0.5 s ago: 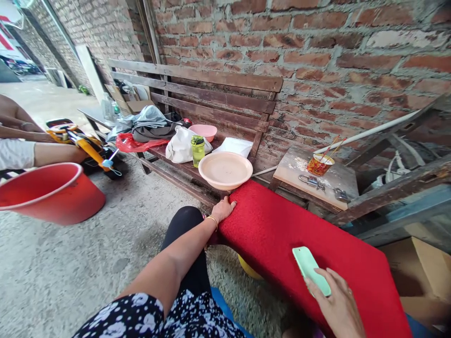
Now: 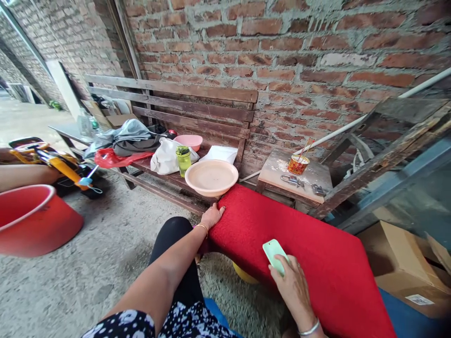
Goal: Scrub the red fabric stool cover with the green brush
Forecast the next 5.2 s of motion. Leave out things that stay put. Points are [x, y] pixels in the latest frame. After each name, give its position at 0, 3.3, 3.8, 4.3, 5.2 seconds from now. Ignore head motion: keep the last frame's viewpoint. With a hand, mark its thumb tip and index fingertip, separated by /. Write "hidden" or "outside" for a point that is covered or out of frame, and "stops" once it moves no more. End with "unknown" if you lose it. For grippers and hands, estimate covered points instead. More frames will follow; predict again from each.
light green scrub brush: [276, 256] hidden [291, 266] [298, 274] [320, 277]

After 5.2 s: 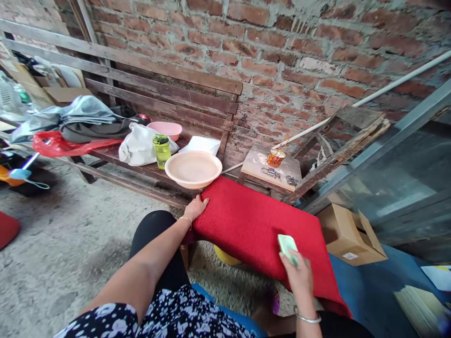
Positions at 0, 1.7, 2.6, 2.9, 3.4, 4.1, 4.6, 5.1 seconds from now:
light green scrub brush: [289, 250] [316, 273] [223, 224] [217, 218] [220, 216] [212, 206] [226, 207] [227, 201]
left hand: [208, 198]/[201, 199] [208, 198]/[201, 198] [209, 198]/[204, 198] [194, 206]/[197, 204] [186, 200]/[192, 200] [188, 196]/[194, 197] stops
right hand: [282, 253]/[286, 252] [313, 278]/[316, 276] [224, 231]/[225, 226] [213, 225]/[218, 221] [216, 223]/[222, 219] [207, 212]/[214, 209] [219, 211]/[228, 209] [220, 205]/[228, 202]

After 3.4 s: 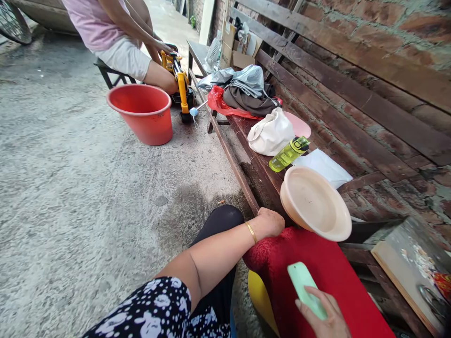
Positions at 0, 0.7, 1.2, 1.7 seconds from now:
light green scrub brush: [307, 289] [302, 262] [320, 284] [323, 274]
left hand: [277, 224]/[279, 226] [285, 226]/[287, 228] stops
right hand: [301, 297]/[303, 288] [296, 267]/[299, 264] [311, 282]/[315, 282] [313, 273]/[318, 271]

